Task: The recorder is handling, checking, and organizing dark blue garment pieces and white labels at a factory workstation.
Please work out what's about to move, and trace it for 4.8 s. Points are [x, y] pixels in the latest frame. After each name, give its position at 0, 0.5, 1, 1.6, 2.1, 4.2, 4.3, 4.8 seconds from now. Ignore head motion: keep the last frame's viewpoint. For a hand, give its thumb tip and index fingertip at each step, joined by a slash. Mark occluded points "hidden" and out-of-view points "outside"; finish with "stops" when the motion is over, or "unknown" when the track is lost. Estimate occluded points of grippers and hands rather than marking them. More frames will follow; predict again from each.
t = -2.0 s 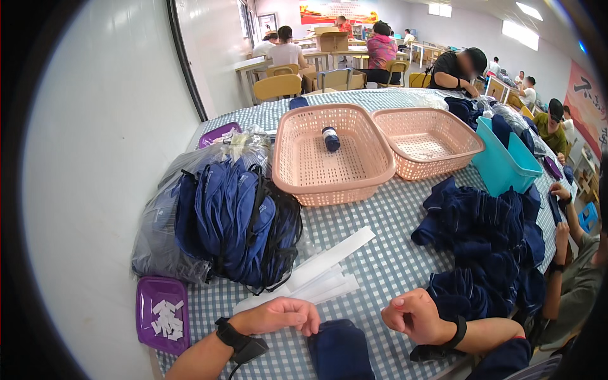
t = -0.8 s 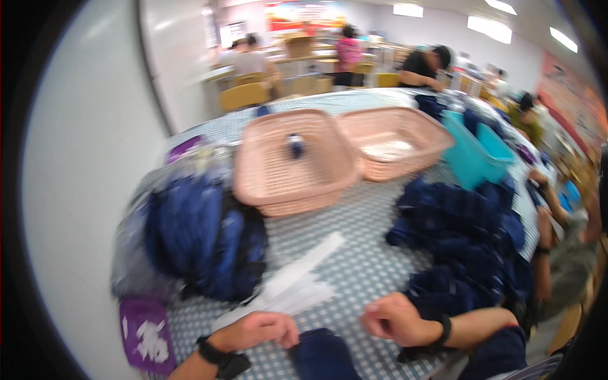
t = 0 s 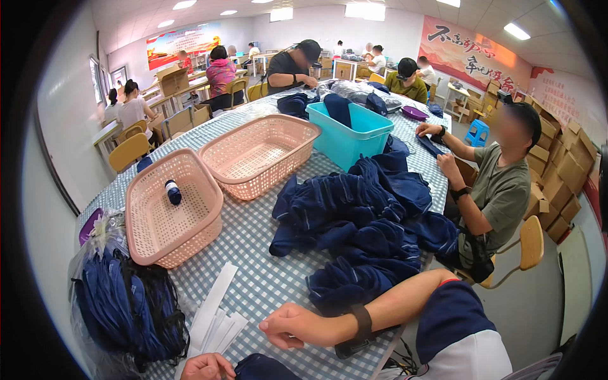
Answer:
left hand: [215, 362]/[219, 377] [214, 364]/[224, 377] [212, 362]/[227, 376] [211, 361]/[223, 372] [212, 361]/[223, 373] [211, 364]/[222, 376] [213, 363]/[223, 375] outside/[202, 374]

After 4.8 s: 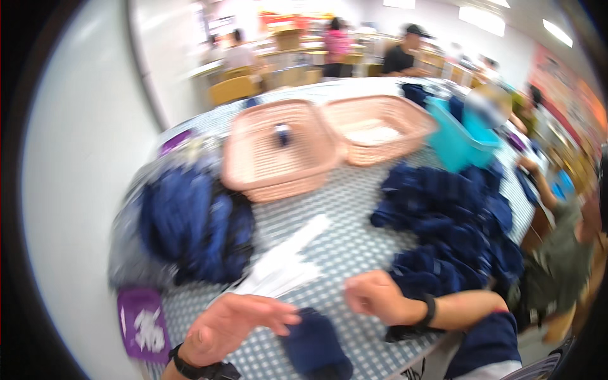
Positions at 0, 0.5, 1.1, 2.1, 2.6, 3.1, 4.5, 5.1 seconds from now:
left hand: [206, 329]/[268, 315] outside unknown
right hand: [346, 277]/[360, 310] [362, 275]/[372, 302] [351, 280]/[362, 308] [351, 279]/[360, 308] [349, 280]/[360, 310] [354, 279]/[367, 309] [361, 280]/[393, 307] [359, 282]/[391, 310]

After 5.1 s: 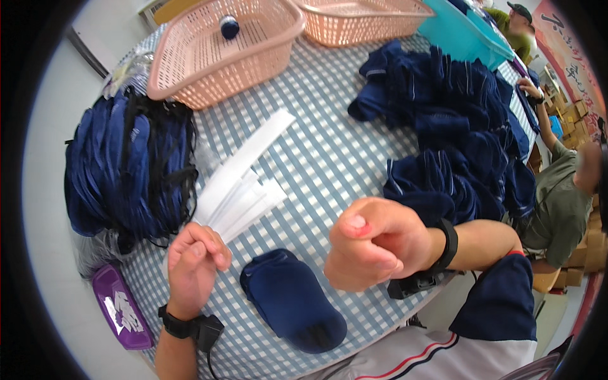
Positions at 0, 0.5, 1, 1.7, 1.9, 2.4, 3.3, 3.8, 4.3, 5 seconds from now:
left hand: [198, 243]/[210, 250] [206, 244]/[217, 248] [207, 242]/[218, 246] [209, 243]/[218, 250] [209, 243]/[218, 250] [208, 241]/[222, 244] stops
right hand: [343, 216]/[395, 262] [346, 221]/[391, 257] [347, 219]/[390, 255] [348, 221]/[391, 258] [348, 222]/[390, 258] [346, 218]/[388, 258] [344, 215]/[385, 255] [350, 215]/[387, 256] [345, 216]/[385, 255] [342, 213]/[381, 251]

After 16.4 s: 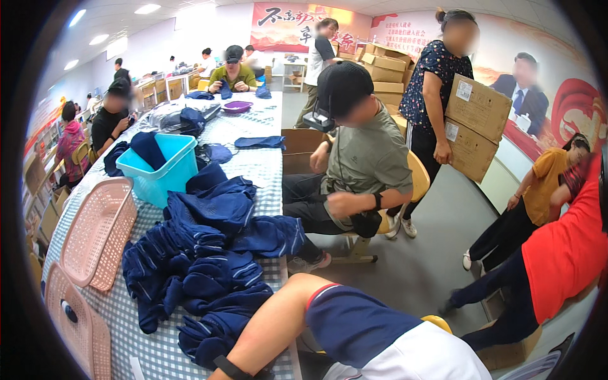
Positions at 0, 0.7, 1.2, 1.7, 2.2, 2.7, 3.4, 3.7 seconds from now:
right hand: outside outside outside outside outside outside outside [139, 358]/outside

